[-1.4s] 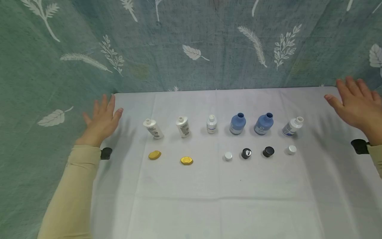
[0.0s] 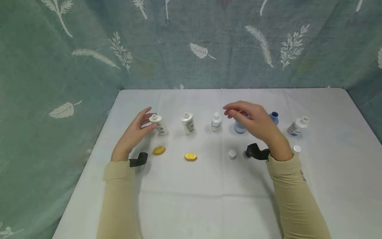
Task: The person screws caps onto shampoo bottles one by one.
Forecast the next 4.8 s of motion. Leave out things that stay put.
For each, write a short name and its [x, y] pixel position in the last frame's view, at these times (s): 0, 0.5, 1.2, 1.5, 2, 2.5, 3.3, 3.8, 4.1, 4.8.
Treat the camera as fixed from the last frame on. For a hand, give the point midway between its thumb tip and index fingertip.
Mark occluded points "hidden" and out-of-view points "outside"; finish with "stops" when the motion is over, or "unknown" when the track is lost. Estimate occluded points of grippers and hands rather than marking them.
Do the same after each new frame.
yellow oval bottle cap: [159, 151] [159, 151] [159, 151] [158, 153] [157, 156] [156, 153] [154, 126] [152, 114] [153, 116] [153, 118]
left hand: [147, 117] [149, 120] [145, 120] [145, 120] [143, 124] [141, 121] [146, 118] [148, 121] stops
right hand: [221, 111] [172, 126] [152, 147] [149, 153] [151, 157] [149, 153] [145, 129] [142, 115] [145, 116] [147, 118]

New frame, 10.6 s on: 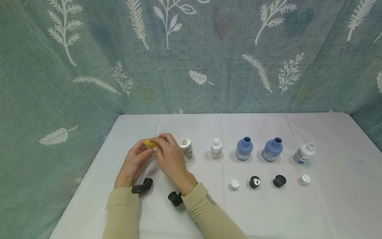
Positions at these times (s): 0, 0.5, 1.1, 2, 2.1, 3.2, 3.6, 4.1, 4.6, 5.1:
left hand: [146, 145] [146, 146] [147, 146] [147, 147] [147, 147] [147, 146] [146, 145] [146, 145] [144, 142] [128, 130]

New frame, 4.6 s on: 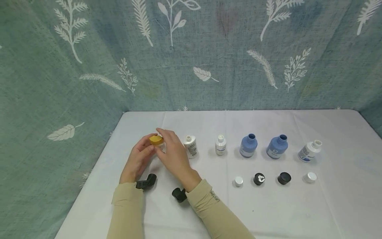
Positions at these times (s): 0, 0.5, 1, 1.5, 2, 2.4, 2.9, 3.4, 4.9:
left hand: [149, 139] [132, 127] [122, 121] [141, 116] [173, 116] [178, 122] [186, 126] [187, 136] [195, 146]
right hand: [149, 138] [148, 134] [150, 132] [188, 112] [200, 127] [199, 137] [187, 164] [184, 179] [189, 184]

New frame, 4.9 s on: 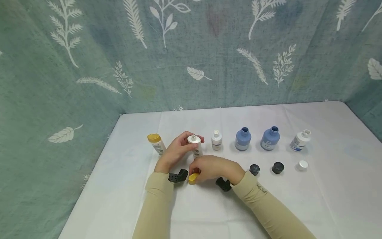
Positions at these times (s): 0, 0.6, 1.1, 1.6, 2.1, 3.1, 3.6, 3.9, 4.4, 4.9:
yellow oval bottle cap: [193, 178] [190, 155] [191, 137] [189, 130] [187, 134] [188, 136] stops
left hand: [191, 142] [187, 139] [184, 137] stops
right hand: [187, 179] [185, 157] [185, 138] [183, 130] [181, 134] stops

